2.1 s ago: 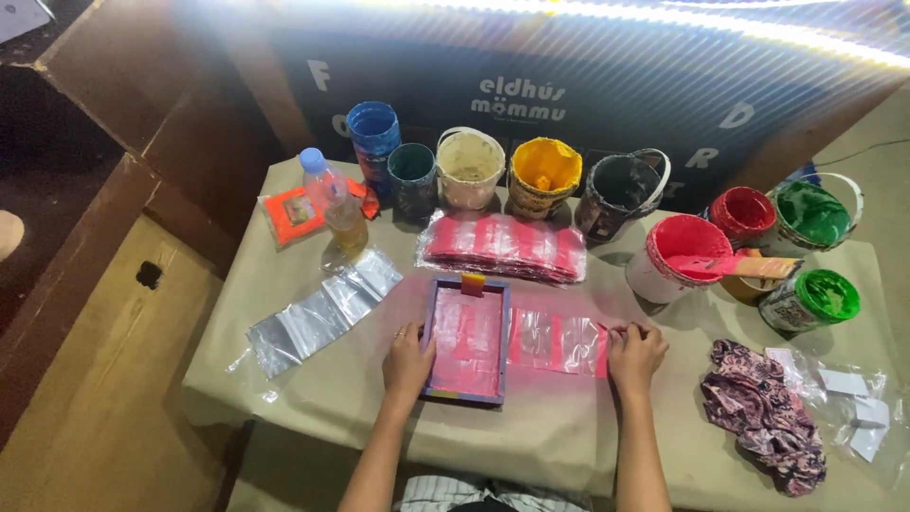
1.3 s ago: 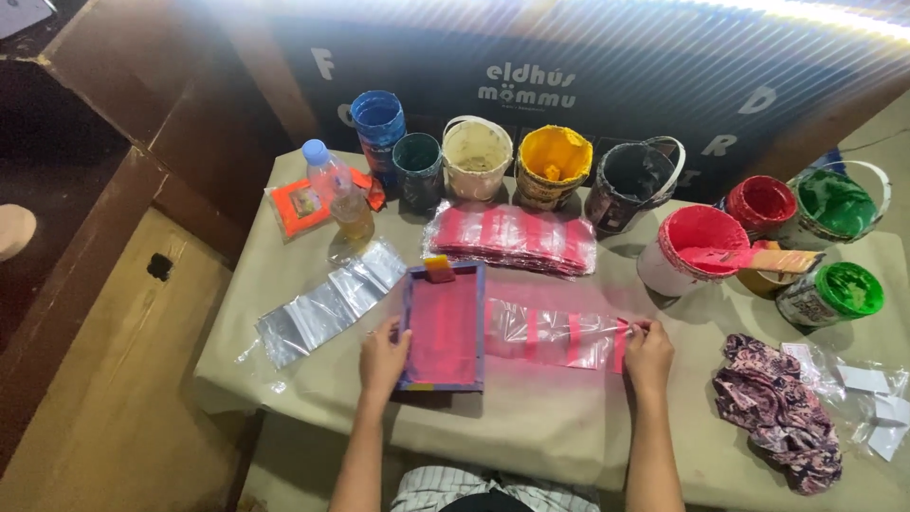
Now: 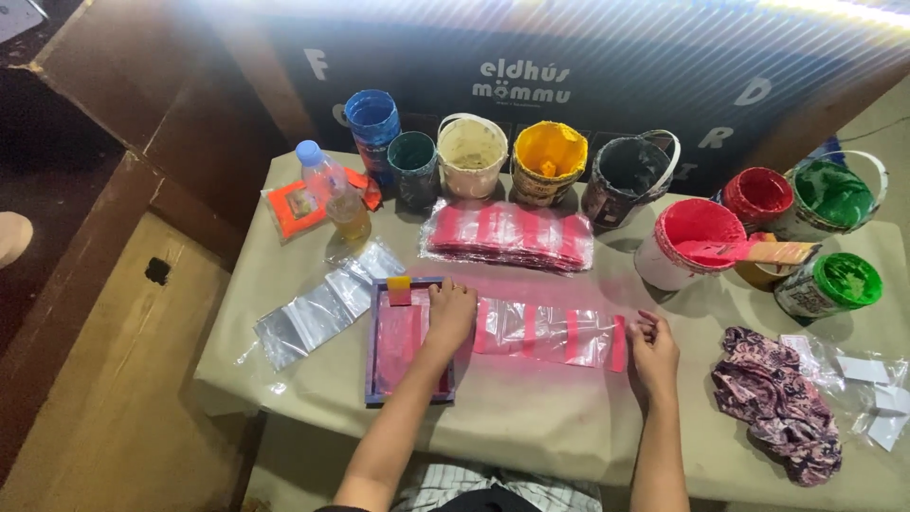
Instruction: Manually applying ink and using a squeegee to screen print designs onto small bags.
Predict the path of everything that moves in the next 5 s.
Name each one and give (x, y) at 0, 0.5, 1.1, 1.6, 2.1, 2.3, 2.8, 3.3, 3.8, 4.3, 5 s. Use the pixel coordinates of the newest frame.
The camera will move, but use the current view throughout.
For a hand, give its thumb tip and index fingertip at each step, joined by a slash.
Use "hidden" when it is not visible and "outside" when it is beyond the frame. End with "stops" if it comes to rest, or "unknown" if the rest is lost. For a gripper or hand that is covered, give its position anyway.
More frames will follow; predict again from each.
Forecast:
plastic bag with pink printed stripes: (549, 334) (552, 324) (514, 231) stops
clear plastic bag: (328, 306) (328, 306) (328, 306) (328, 306) (328, 306) (322, 304) (379, 262) (510, 298) (517, 319) (538, 318) (537, 325)
left hand: (470, 303)/(472, 302) (473, 303)/(472, 299) (438, 216)/(426, 205) (436, 214)/(426, 205) (386, 248)/(379, 242) (364, 273)/(346, 266) (407, 244)/(405, 246) (496, 276)/(505, 282) (465, 287)/(463, 280) (472, 327)/(466, 313) (461, 318)/(465, 299)
right hand: (633, 326)/(641, 311) (643, 323)/(657, 303) (598, 224)/(618, 209) (592, 230)/(601, 222) (607, 254)/(619, 250) (601, 269)/(611, 265) (568, 276)/(577, 267) (535, 325)/(545, 261) (562, 331)/(553, 282) (609, 314)/(629, 286) (614, 319)/(637, 287)

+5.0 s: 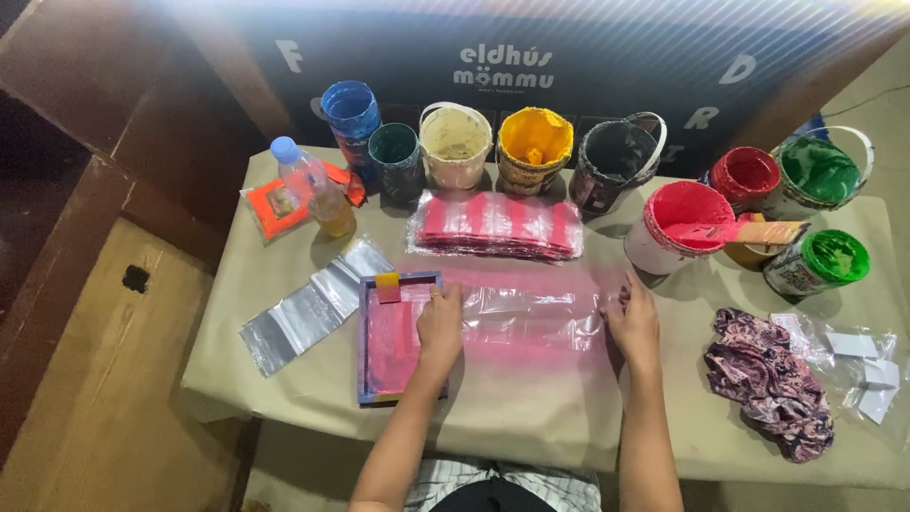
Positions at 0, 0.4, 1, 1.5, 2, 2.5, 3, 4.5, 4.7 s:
blue wooden screen printing frame: (401, 338) (404, 338) (401, 330) (452, 321) stops
small yellow squeegee: (388, 287) (388, 287) (383, 279) (440, 271) stops
wooden ink spatula coated in pink: (739, 232) (739, 232) (739, 232) (739, 232) (739, 232) (739, 232) (722, 230) (503, 292) (491, 315)
left hand: (453, 312)/(456, 292) (373, 315)/(359, 303) (363, 323)/(358, 317) (418, 312)/(413, 306) (420, 313)/(413, 301) (410, 317)/(418, 302) (405, 324)/(420, 301) (411, 348)/(423, 307) (411, 348)/(423, 308)
right hand: (607, 306)/(629, 273) (521, 318)/(514, 304) (471, 308)/(460, 292) (526, 295)/(516, 267) (484, 276)/(475, 256) (758, 245)/(819, 267) (732, 243)/(747, 236) (543, 300)/(543, 295) (514, 326)/(507, 328)

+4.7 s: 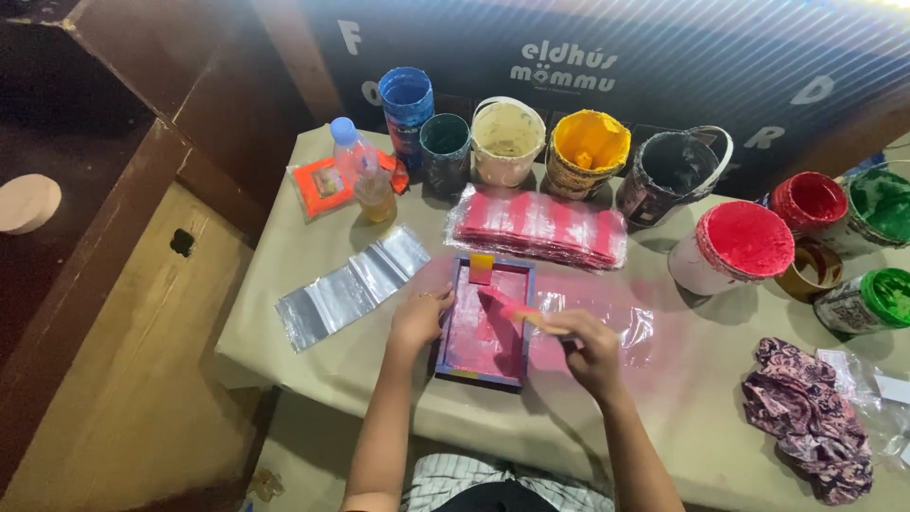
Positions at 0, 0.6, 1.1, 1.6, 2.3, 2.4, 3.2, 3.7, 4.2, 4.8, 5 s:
wooden ink spatula coated in pink: (529, 314) (500, 326) (544, 300) (567, 295) (564, 291) (567, 291) (580, 293) (575, 295) (583, 297) (604, 299) (665, 295)
left hand: (437, 338)/(452, 300) (438, 338)/(454, 299) (437, 337)/(453, 298) (439, 339)/(453, 299) (440, 336)/(454, 299) (440, 335)/(454, 298) (453, 309)/(455, 296) (481, 255)/(486, 252) (481, 247)/(483, 248) (497, 258)/(504, 253) (480, 254)/(503, 239)
right hand: (551, 328)/(544, 329) (524, 354)/(508, 355) (587, 317)/(588, 316) (615, 304)/(619, 300) (614, 293)/(619, 288) (618, 293)/(623, 290) (628, 302)/(638, 295) (624, 306)/(634, 299) (632, 311)/(644, 304) (660, 318)/(671, 313) (730, 330)/(744, 332)

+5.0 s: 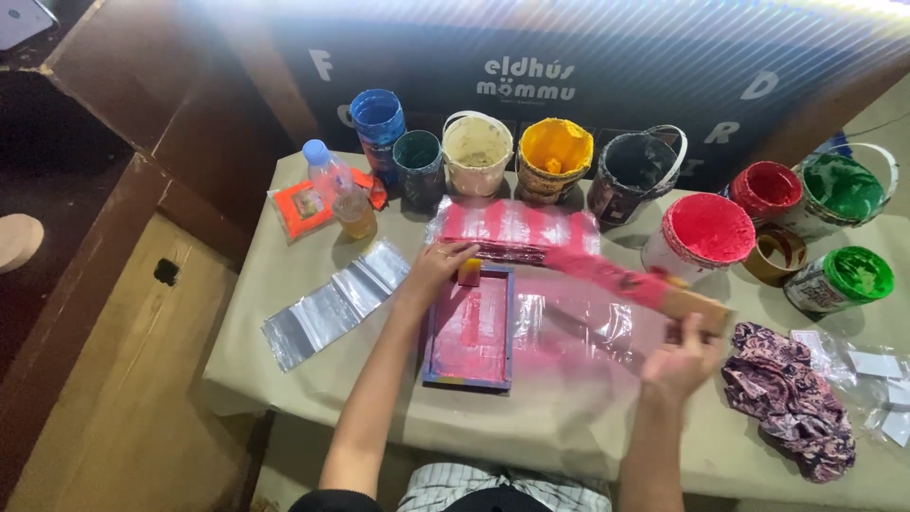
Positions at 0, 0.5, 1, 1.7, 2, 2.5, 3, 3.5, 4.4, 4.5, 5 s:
wooden ink spatula coated in pink: (637, 287) (740, 247) (749, 252) (788, 267) (785, 261) (562, 283) (522, 299) (533, 285) (540, 292) (545, 288) (590, 280)
left hand: (460, 262)/(481, 246) (423, 301)/(425, 277) (420, 313)/(419, 296) (428, 318)/(430, 303) (423, 320)/(431, 304) (426, 313)/(427, 317) stops
right hand: (700, 315)/(712, 317) (769, 251)/(782, 244) (786, 255)/(801, 249) (849, 311)/(861, 303) (848, 306)/(871, 303) (620, 290)/(626, 286) (552, 306)/(556, 301) (581, 297)/(588, 286) (584, 304)/(590, 295) (593, 300)/(600, 293) (652, 296)/(656, 297)

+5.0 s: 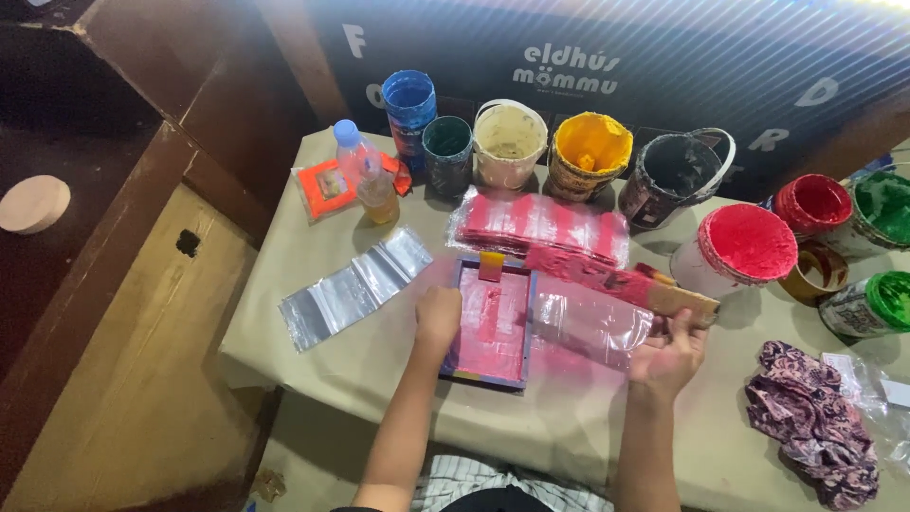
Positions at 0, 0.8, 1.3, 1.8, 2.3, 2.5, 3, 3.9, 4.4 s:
small yellow squeegee: (491, 266) (491, 266) (491, 266) (497, 273) (487, 329) (492, 335) (496, 305) (495, 294) (506, 281)
wooden ink spatula coated in pink: (623, 284) (802, 267) stops
left hand: (448, 305)/(451, 310) (444, 299)/(451, 307) (458, 293)/(454, 299) (458, 302)/(458, 289) stops
right hand: (691, 307)/(694, 308) (842, 277)/(860, 275) (567, 251)/(574, 238) (510, 279)/(505, 270) (494, 333)/(492, 330) (498, 346)/(499, 337) (499, 312)/(499, 307) (501, 302)/(500, 295) (503, 281)/(515, 282)

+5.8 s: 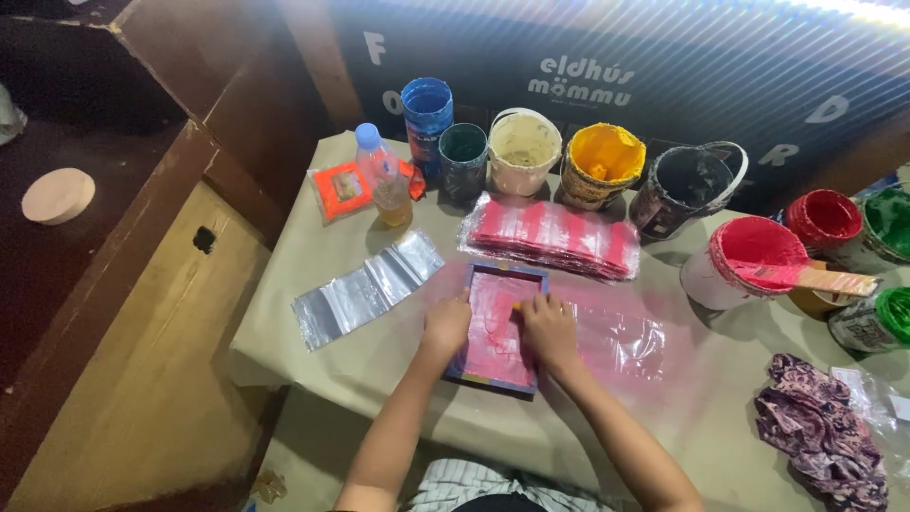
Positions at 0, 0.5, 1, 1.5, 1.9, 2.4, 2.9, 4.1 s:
small yellow squeegee: (518, 309) (499, 337) (507, 283) (514, 327) (500, 287) (514, 311) (509, 303) (508, 322)
left hand: (455, 316)/(464, 295) (456, 316)/(464, 296) (456, 315)/(464, 295) (462, 316)/(466, 296) (468, 303)/(467, 301) stops
right hand: (520, 313)/(525, 309) (507, 347)/(503, 335) (508, 288)/(510, 284) (520, 334)/(522, 327) (502, 296)/(501, 289) (514, 321)/(518, 313) (514, 312)/(512, 304) (515, 335)/(513, 324)

